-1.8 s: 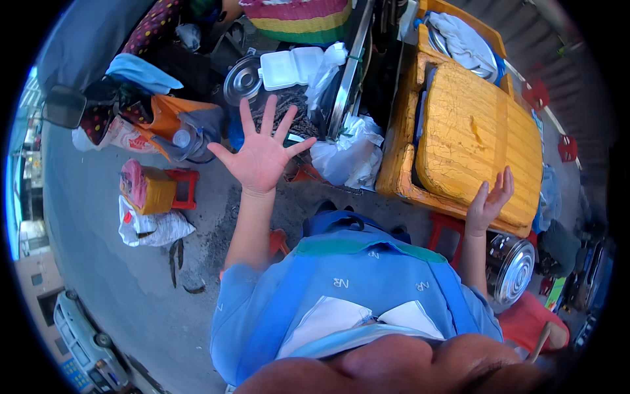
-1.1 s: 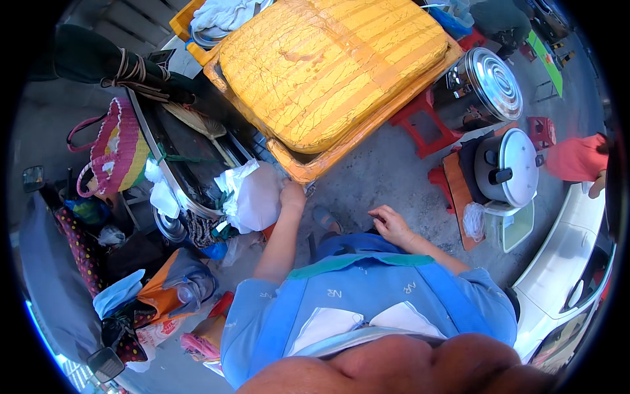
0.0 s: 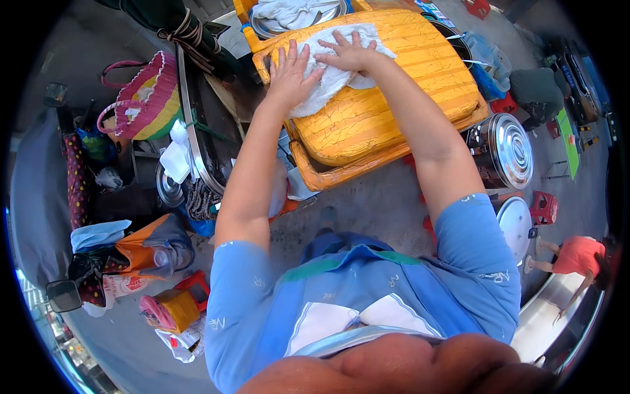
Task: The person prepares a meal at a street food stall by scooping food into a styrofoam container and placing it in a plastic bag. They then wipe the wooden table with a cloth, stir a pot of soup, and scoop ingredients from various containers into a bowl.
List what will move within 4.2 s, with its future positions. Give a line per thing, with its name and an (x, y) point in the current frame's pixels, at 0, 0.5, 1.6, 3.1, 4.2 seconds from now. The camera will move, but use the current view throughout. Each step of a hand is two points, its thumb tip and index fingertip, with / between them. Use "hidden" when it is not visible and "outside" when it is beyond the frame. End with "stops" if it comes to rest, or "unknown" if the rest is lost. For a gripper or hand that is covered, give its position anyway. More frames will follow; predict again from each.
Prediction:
white wiping cloth: (335, 65) (380, 126) (408, 80) (350, 147) (460, 185)
left hand: (321, 74)/(302, 46) (360, 171)/(363, 139) (359, 142)/(335, 86) (323, 155)/(328, 109) (460, 190)/(465, 183)
right hand: (317, 66)/(322, 38) (374, 163)/(373, 134) (422, 85)/(425, 53) (325, 162)/(329, 150) (433, 197)/(454, 180)

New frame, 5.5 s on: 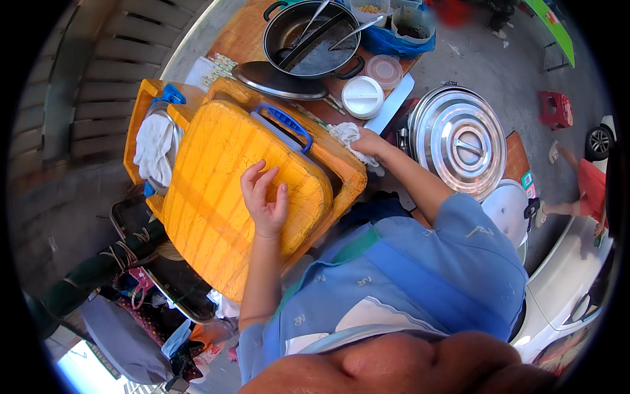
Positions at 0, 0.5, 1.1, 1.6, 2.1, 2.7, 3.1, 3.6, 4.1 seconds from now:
white wiping cloth: (346, 137) (366, 153) (427, 221) (436, 228) stops
round ridged steel pot lid: (461, 144) (461, 144) (461, 144) (461, 144) (458, 146) (431, 105) (394, 63) (381, 59) (384, 66)
metal ladle: hidden hidden hidden hidden hidden hidden (441, 153) (441, 134) (453, 158)
left hand: (280, 184)/(276, 170) (293, 182)/(287, 162) (303, 162)/(295, 131) (319, 171)/(320, 146) (322, 196)/(317, 157) (388, 92)/(370, 72) (320, 57)/(337, 53) (306, 58)/(322, 54) (308, 59)/(321, 55)
right hand: (348, 146)/(343, 135) (365, 160)/(366, 146) (415, 237)/(428, 224) (412, 217)/(416, 207) (467, 145)/(460, 130) (440, 102)/(453, 86) (475, 127)/(477, 122) (465, 159)/(461, 144) (471, 161)/(469, 158)

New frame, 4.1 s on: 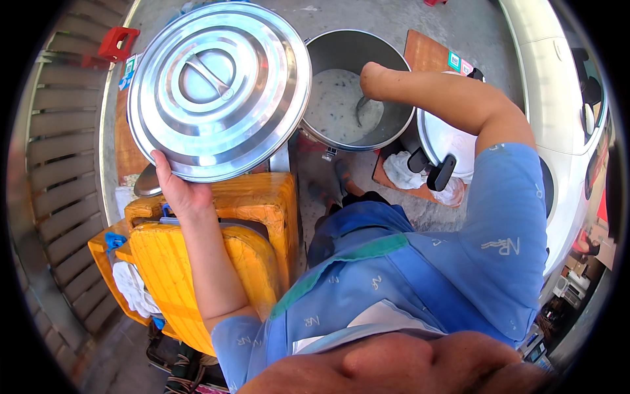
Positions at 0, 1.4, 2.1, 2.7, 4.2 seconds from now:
metal ladle: (361, 104) (333, 103) (332, 106) (366, 93) (346, 83)
left hand: (152, 151)/(165, 132) (151, 151)/(164, 134) (152, 148)/(165, 130) (155, 144)/(171, 124) (159, 141)/(174, 121)
right hand: (382, 91)/(379, 90) (380, 101)/(365, 99) (358, 116)/(353, 116) (392, 112)/(391, 108) (373, 89)/(371, 84)

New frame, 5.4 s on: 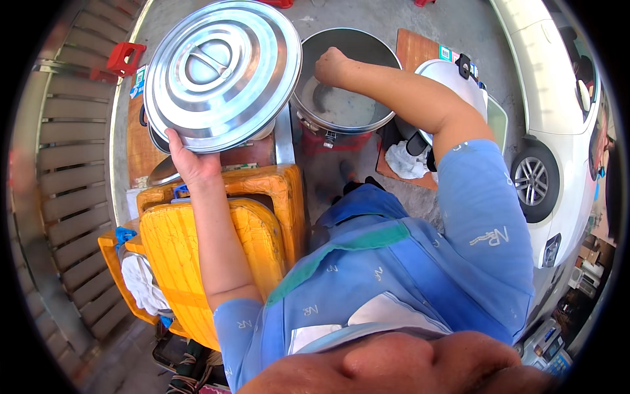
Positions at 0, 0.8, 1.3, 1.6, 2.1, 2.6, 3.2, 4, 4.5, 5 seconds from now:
round ridged steel pot lid: (222, 77) (255, 71) (335, 71) (356, 73) (342, 78) (321, 83) (294, 76) hidden hidden hidden
right hand: (329, 80)/(329, 76) (272, 49)/(256, 34) (350, 60)/(334, 47) (372, 64)/(354, 49) (362, 66)/(344, 54) (326, 79)/(310, 58) (261, 127)/(245, 130) (255, 360)/(238, 367) outside (363, 391)/(363, 392)

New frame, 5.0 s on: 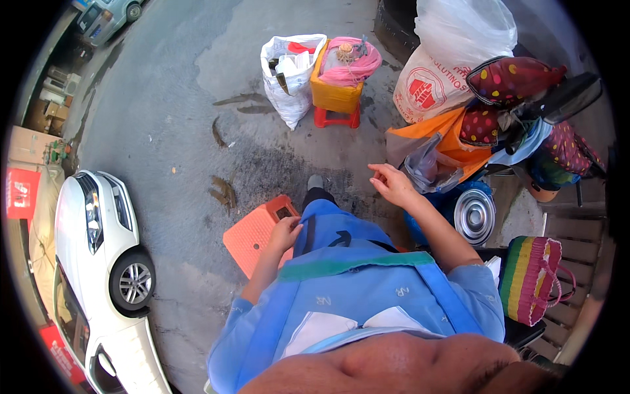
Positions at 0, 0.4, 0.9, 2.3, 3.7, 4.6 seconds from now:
bundle of beige twine: (345, 54) (340, 44) (328, 48) (459, 51) (478, 191) hidden
left hand: (302, 226)/(300, 219) (308, 144)/(308, 140) (334, 71)/(350, 78) (395, 42)/(401, 53) (461, 197)/(471, 190) (421, 201)/(424, 194)
right hand: (374, 179)/(372, 165) (346, 68)/(346, 63) (346, 89)/(342, 88) (447, 197)/(437, 201) (463, 183)/(462, 180) (455, 167)/(456, 167)

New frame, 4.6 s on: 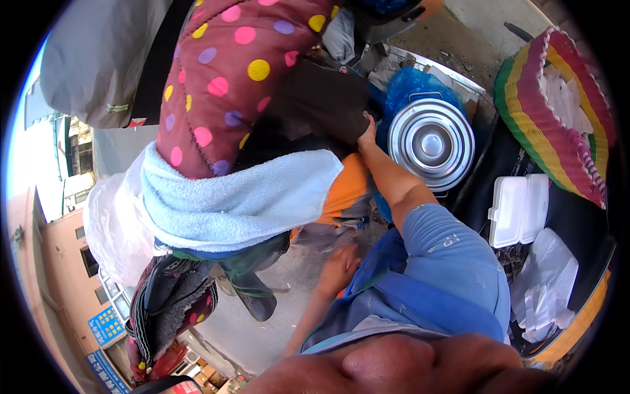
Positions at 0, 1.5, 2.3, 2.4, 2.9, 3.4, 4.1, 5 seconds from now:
short piece of string: hidden hidden hidden hidden (223, 260) (222, 266) (216, 253) (218, 248)
left hand: (357, 262)/(355, 247) (310, 318)/(311, 315) (332, 303)/(336, 301) (332, 302)/(337, 300) (295, 294)/(297, 292) (240, 274)/(247, 266) (212, 271)/(209, 271) (230, 280)/(223, 275)
right hand: (359, 117)/(360, 112) (288, 256)/(287, 246) (221, 222)/(215, 217) (222, 221)/(216, 219) (218, 268)/(218, 266) (215, 272)/(214, 271) (211, 249)/(210, 243) (210, 235)/(208, 226)

